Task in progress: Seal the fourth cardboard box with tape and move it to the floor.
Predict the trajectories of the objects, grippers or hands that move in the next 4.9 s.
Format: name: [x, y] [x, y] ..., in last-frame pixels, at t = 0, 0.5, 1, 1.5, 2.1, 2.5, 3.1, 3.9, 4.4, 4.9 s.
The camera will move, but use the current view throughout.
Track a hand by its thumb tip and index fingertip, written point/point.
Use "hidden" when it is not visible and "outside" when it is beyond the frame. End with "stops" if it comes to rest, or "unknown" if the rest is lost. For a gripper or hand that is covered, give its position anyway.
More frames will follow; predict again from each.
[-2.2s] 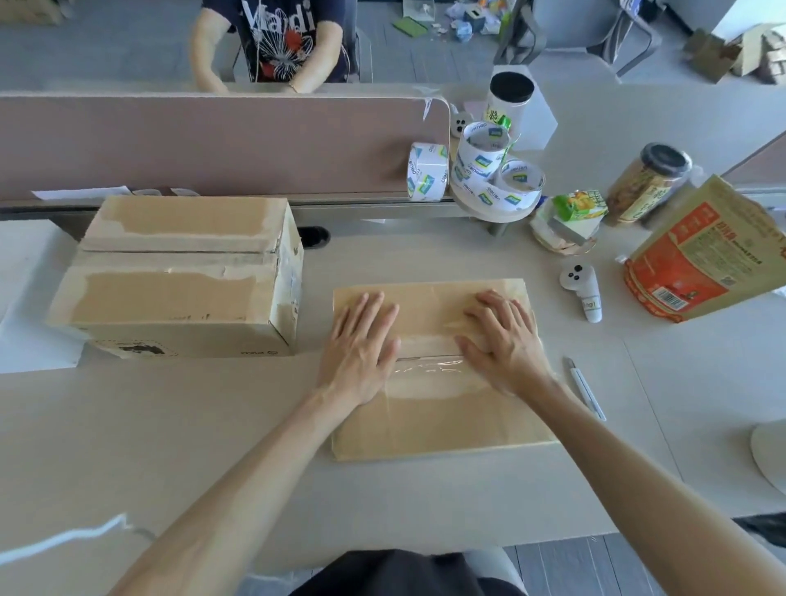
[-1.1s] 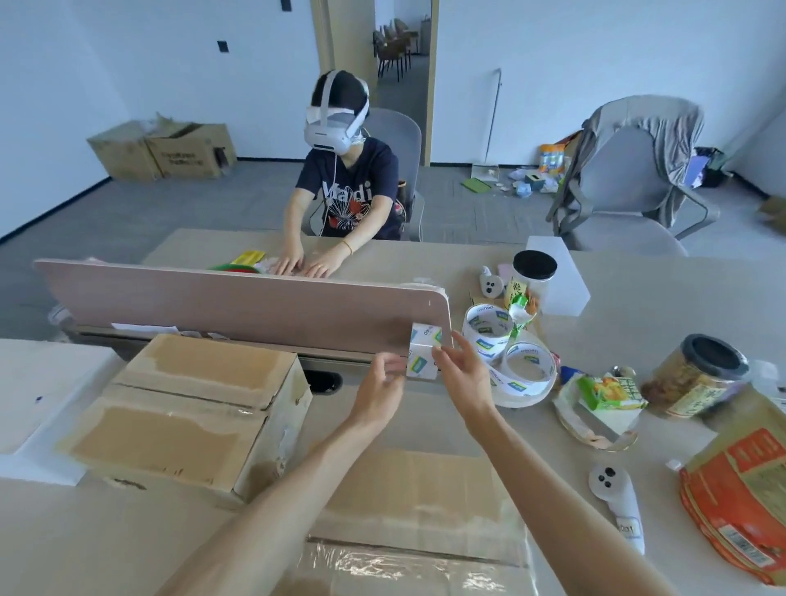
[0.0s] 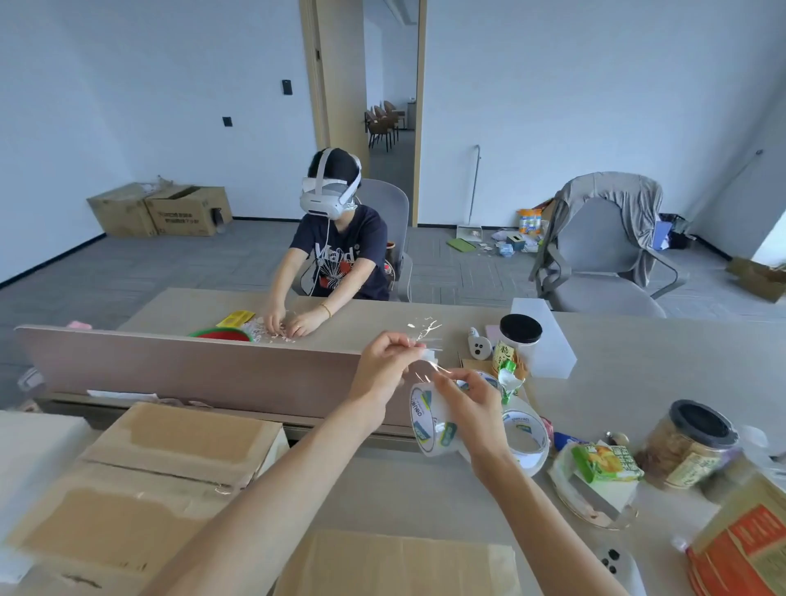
roll of clear packing tape: [438, 418] [335, 561] outside outside outside outside outside outside outside outside
left hand: [423, 350]/[411, 347] [244, 498]/[241, 504] outside outside outside outside outside outside/[258, 592] outside/[282, 588] outside/[320, 568]
right hand: [435, 373]/[436, 382] [289, 513]/[304, 497] outside outside outside outside outside outside outside outside

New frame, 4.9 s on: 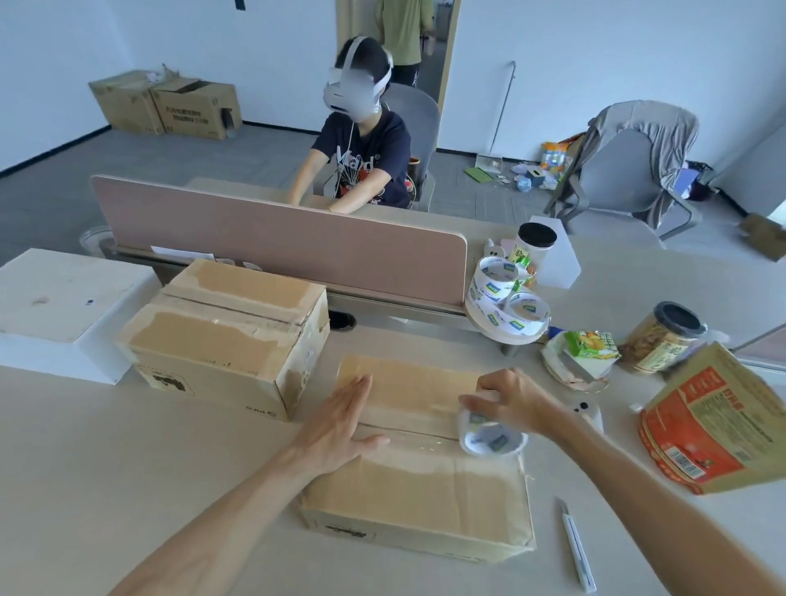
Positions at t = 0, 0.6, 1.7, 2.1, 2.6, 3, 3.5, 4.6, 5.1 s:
brown cardboard box: [420, 455] [420, 455] [420, 455] [420, 455] [420, 455] [422, 450] [398, 454] [403, 450] [405, 449]
roll of clear packing tape: [491, 431] [565, 459] [559, 465] [553, 470] [551, 477] [572, 480] [573, 514] [601, 549] [587, 547]
left hand: [389, 439]/[368, 370] [390, 441]/[374, 377] [389, 439]/[373, 376] [387, 434]/[383, 384] [414, 442]/[427, 406] [439, 453]/[448, 417] [494, 447]/[458, 405] [513, 475]/[488, 410] [498, 491]/[484, 412]
right hand: [461, 398]/[503, 405] [529, 417]/[556, 435] [524, 428]/[551, 442] [525, 435]/[545, 451] [526, 435]/[525, 443] [529, 451]/[529, 447] [516, 470]/[510, 471] [544, 494]/[535, 508] [543, 504]/[537, 489]

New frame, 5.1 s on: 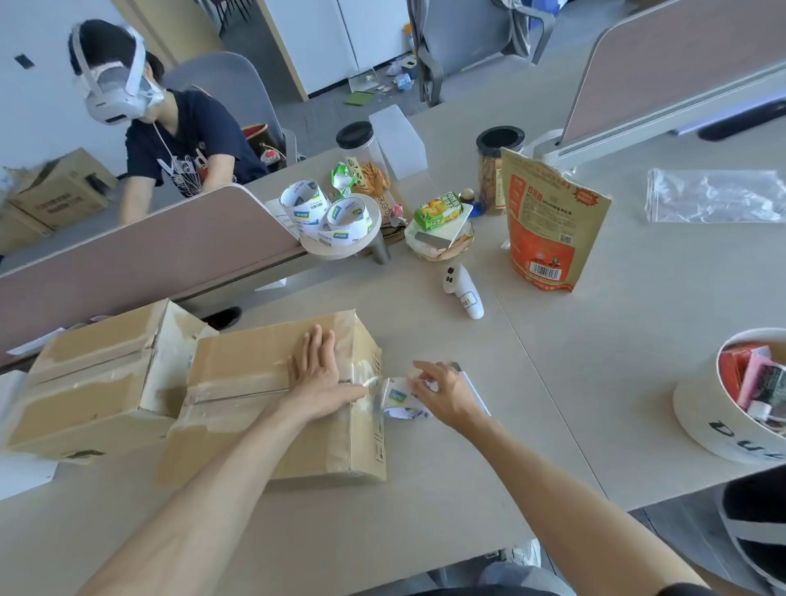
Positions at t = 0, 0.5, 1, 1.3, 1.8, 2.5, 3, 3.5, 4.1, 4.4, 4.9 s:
roll of clear packing tape: [407, 398] [404, 393] [404, 393] [404, 393] [404, 393] [404, 393] [404, 393] [404, 393] [395, 396] [393, 394] [449, 384]
white utility knife: [474, 392] [464, 374] [405, 381] [385, 392] [382, 393] [377, 394] [389, 414] [461, 372] [485, 374] stops
left hand: [359, 390]/[325, 331] [363, 372]/[328, 331] [368, 394]/[327, 329] [346, 359]/[329, 329] [342, 362]/[328, 331] [342, 363]/[327, 331] [341, 363]/[328, 331] [340, 363]/[328, 331] [340, 362]/[327, 331] [343, 362]/[328, 330] [365, 391]/[328, 331]
right hand: [411, 378]/[413, 367] [469, 384]/[471, 381] [404, 388]/[402, 392] [383, 395]/[386, 409] [382, 396]/[384, 412] [380, 400]/[391, 421] [395, 420]/[407, 439] [475, 378]/[472, 365] [384, 390]/[385, 374] [379, 391]/[381, 391] [432, 379]/[427, 383]

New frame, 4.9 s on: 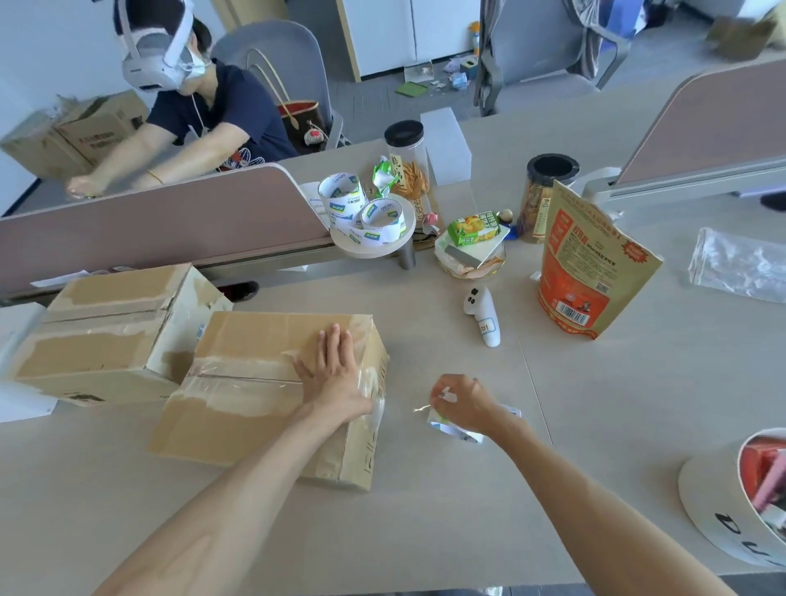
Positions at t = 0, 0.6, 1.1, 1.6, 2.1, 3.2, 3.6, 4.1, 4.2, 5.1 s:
brown cardboard box: [276, 396] [288, 395] [340, 374] stops
roll of clear packing tape: [456, 418] [398, 360] [192, 304] [199, 251] [212, 203] [276, 229] [278, 229] [288, 230] [288, 229] [296, 231]
left hand: [367, 399]/[341, 331] [349, 348]/[347, 332] [203, 270]/[203, 278] [217, 228]/[223, 234] [225, 175]/[230, 184] [258, 151]/[256, 158] [268, 153]/[263, 159] [269, 154]/[255, 161] [267, 152]/[254, 161] [171, 365]/[188, 351]
right hand: [436, 402]/[430, 405] [398, 325]/[390, 329] [228, 275]/[221, 273] [223, 228]/[227, 223] [237, 188]/[237, 162] [278, 202]/[292, 202] [279, 205]/[297, 206] [284, 209]/[302, 207] [285, 209]/[304, 209] [296, 328]/[297, 323]

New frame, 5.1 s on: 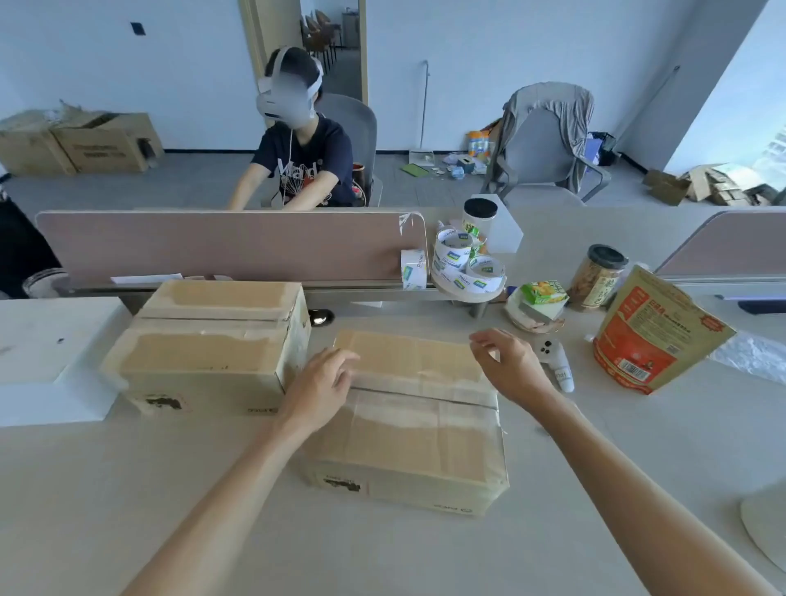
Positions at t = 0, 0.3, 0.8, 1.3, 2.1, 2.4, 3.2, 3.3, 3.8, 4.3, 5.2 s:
brown cardboard box: [405, 418] [405, 418] [413, 410] [418, 416] [233, 491] outside outside outside outside outside outside
left hand: [347, 368]/[359, 357] [319, 475]/[302, 447] [331, 491]/[316, 451] [345, 486]/[330, 455] outside unknown
right hand: [476, 347]/[471, 344] [497, 459]/[507, 427] [474, 508]/[485, 470] [477, 491]/[483, 478] [356, 595]/[352, 560] outside outside outside outside outside outside

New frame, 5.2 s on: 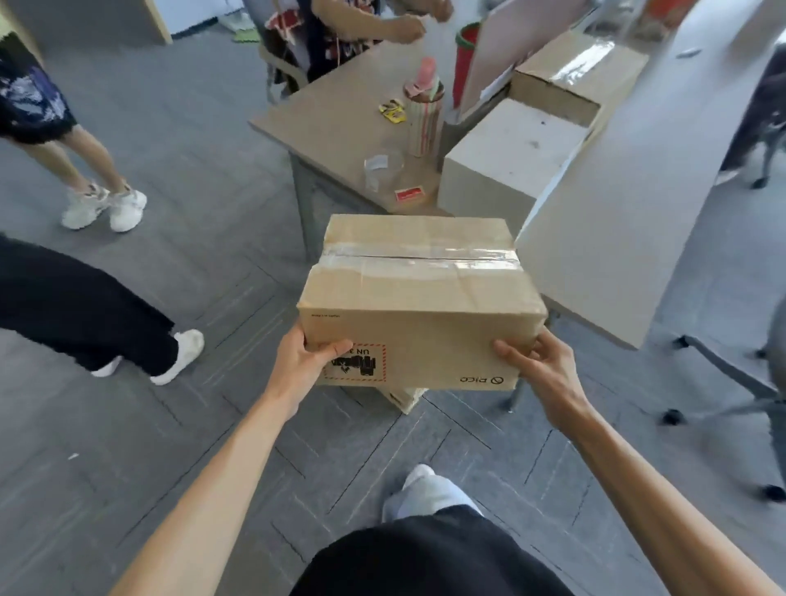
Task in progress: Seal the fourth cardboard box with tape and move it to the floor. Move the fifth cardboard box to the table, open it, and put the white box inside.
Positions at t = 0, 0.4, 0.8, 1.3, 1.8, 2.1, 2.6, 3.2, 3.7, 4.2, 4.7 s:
brown cardboard box: [421, 302] [424, 307] [422, 303] [418, 309] [408, 310] [406, 309] [413, 304] stops
left hand: [352, 341]/[336, 320] [357, 307]/[352, 286] [363, 298]/[364, 276] [357, 314]/[360, 295] [344, 321]/[347, 300] [342, 321]/[346, 298] [318, 314]/[333, 288] [553, 411]/[582, 398] [767, 368]/outside [769, 226]/[766, 217] [726, 143]/[706, 133]
right hand: [497, 344]/[503, 327] [465, 356]/[475, 343] [435, 353]/[444, 344] [414, 364]/[430, 356] [405, 369]/[427, 358] [405, 367]/[428, 353] [399, 385]/[417, 375] [624, 494]/[653, 474] outside outside [784, 117]/[768, 101]

